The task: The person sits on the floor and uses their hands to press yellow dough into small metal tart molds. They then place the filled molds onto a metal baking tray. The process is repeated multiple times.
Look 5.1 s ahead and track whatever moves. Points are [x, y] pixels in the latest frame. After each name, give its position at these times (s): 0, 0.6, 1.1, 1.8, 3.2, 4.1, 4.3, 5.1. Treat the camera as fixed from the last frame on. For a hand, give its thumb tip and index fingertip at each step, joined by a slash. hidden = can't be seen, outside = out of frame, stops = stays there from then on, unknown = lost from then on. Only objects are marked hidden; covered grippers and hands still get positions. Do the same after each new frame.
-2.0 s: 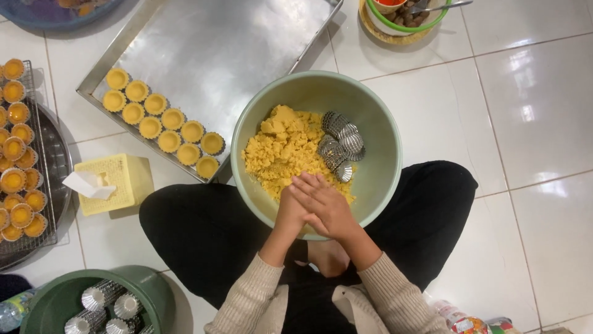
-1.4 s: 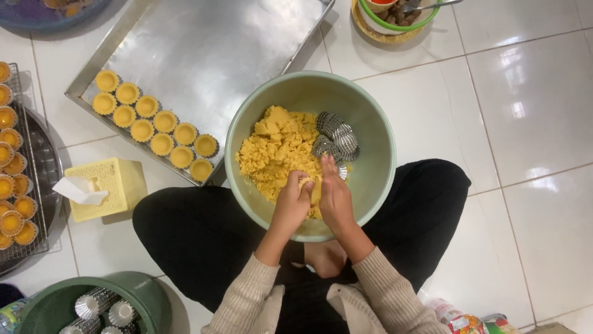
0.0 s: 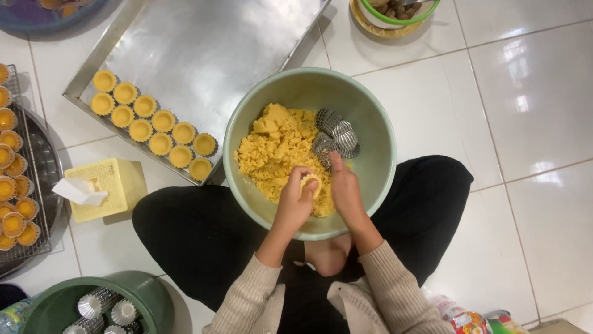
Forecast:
fluted metal tart mold lined with dough: [311, 184] [307, 188] [305, 170] [303, 177] [305, 187] [306, 186] [301, 182] [299, 186]
left hand: [312, 180]/[313, 176] [300, 174]/[311, 204] [300, 165]/[305, 151] [306, 172]/[304, 161] [315, 182]/[313, 173] [316, 182]/[313, 167] [309, 176]/[304, 166] [306, 180]/[306, 170]
right hand: [334, 156]/[329, 153] [308, 148]/[281, 152] [309, 166]/[312, 154] [322, 161]/[319, 155] [311, 178]/[312, 172] [316, 170]/[320, 160] [315, 178]/[316, 170] [308, 179]/[309, 172]

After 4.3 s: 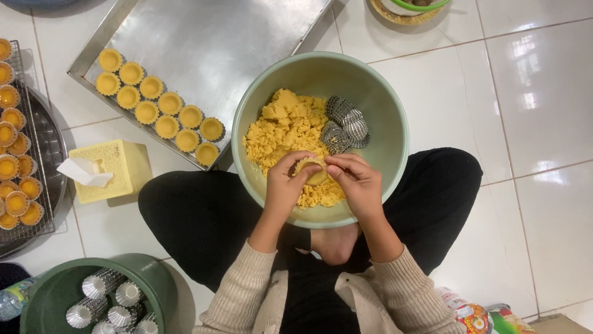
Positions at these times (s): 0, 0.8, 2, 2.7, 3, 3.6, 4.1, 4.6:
left hand: [320, 164]/[314, 154] [317, 168]/[317, 158] [317, 169]/[314, 159] [318, 169]/[317, 158] [314, 166]/[309, 153] [312, 165]/[310, 156] [311, 177]/[314, 167] [315, 174]/[317, 167]
right hand: [326, 167]/[328, 158] [319, 168]/[320, 160] [315, 169]/[318, 163] [319, 166]/[321, 161] [325, 160]/[324, 156] [314, 173]/[319, 157] [320, 177]/[320, 169] [322, 174]/[324, 165]

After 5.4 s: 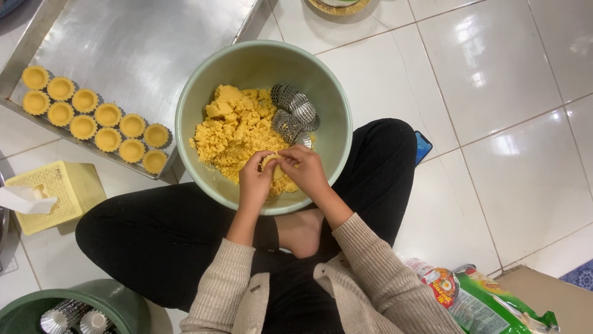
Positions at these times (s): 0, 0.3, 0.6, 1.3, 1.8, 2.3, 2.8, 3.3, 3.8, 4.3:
fluted metal tart mold lined with dough: [272, 165] [273, 164] [272, 164] [272, 164] [277, 176] [158, 119] [166, 119] [172, 118] stops
left hand: [272, 159]/[274, 153] [274, 160]/[276, 153] [272, 159]/[272, 152] [274, 157]/[273, 147] [255, 157]/[291, 160] [188, 121]/[166, 114] [182, 119]/[179, 118] [314, 144]/[319, 146] [306, 133]/[308, 130] [218, 144]/[211, 145]
right hand: [279, 160]/[279, 152] [281, 160]/[281, 149] [279, 159]/[279, 151] [284, 146]/[282, 145] [289, 129]/[272, 127] [261, 188]/[278, 146] [290, 189]/[294, 185] [283, 191]/[288, 190] [299, 189]/[303, 187] [293, 199]/[293, 185]

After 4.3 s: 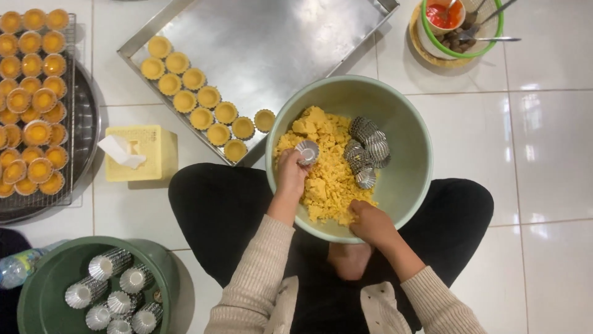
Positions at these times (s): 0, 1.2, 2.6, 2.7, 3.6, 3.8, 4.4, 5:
fluted metal tart mold: [307, 152] [318, 164] [339, 178] [339, 181] [340, 184] [338, 183] [345, 187] [344, 187]
left hand: [303, 155]/[296, 153] [309, 146]/[315, 153] [342, 173]/[331, 172] [346, 180]/[343, 169] [342, 182]/[340, 174] [335, 179]/[335, 171] [346, 185]/[337, 189] [345, 185]/[336, 187]
right hand: [351, 226]/[352, 212] [347, 220]/[354, 219] [343, 184]/[352, 172] [341, 184]/[347, 171] [341, 186]/[344, 177] [341, 188]/[341, 178] [348, 189]/[346, 180] [346, 187]/[344, 181]

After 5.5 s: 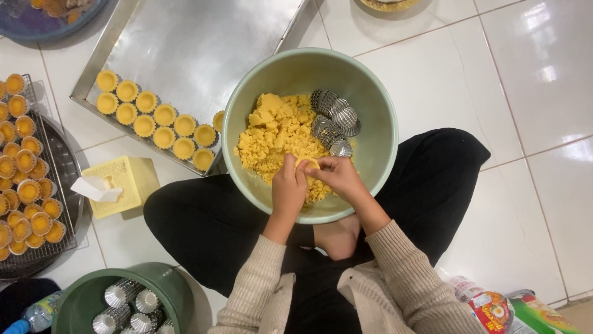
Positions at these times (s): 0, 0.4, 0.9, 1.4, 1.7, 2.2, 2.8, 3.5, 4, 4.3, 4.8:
right hand: [309, 169]/[307, 165] [310, 169]/[309, 160] [307, 173]/[308, 163] [310, 173]/[308, 162] [308, 174]/[306, 161] [309, 173]/[313, 162] [307, 177]/[317, 142] stops

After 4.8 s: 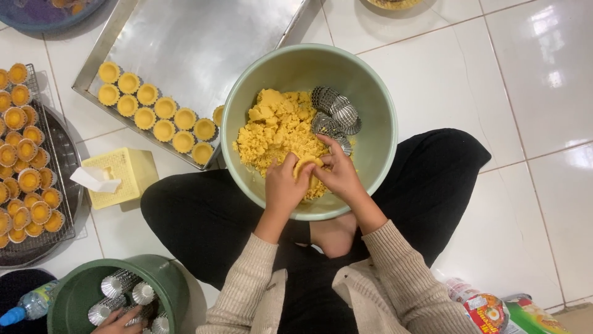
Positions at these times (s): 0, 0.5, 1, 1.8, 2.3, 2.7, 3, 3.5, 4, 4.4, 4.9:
fluted metal tart mold: [308, 168] [306, 167] [309, 167] [289, 169] [291, 165] [292, 166] [294, 167] [295, 163] stops
left hand: [315, 166]/[301, 168] [308, 163]/[293, 168] [309, 163]/[299, 165] [283, 155]/[292, 147] [294, 161]/[292, 154] [294, 165]/[298, 154] [294, 159]/[298, 156] [307, 175]/[306, 162] [297, 159]/[299, 153] [293, 157]/[301, 152] [301, 159]/[304, 154]
right hand: [313, 169]/[318, 137] [309, 172]/[321, 134] [311, 170]/[320, 135] [282, 179]/[274, 157] [304, 152]/[306, 129] [298, 161]/[294, 134] [309, 166]/[304, 136] [290, 190]/[277, 160] [301, 165]/[292, 139] [294, 183]/[281, 157] [307, 162]/[300, 141]

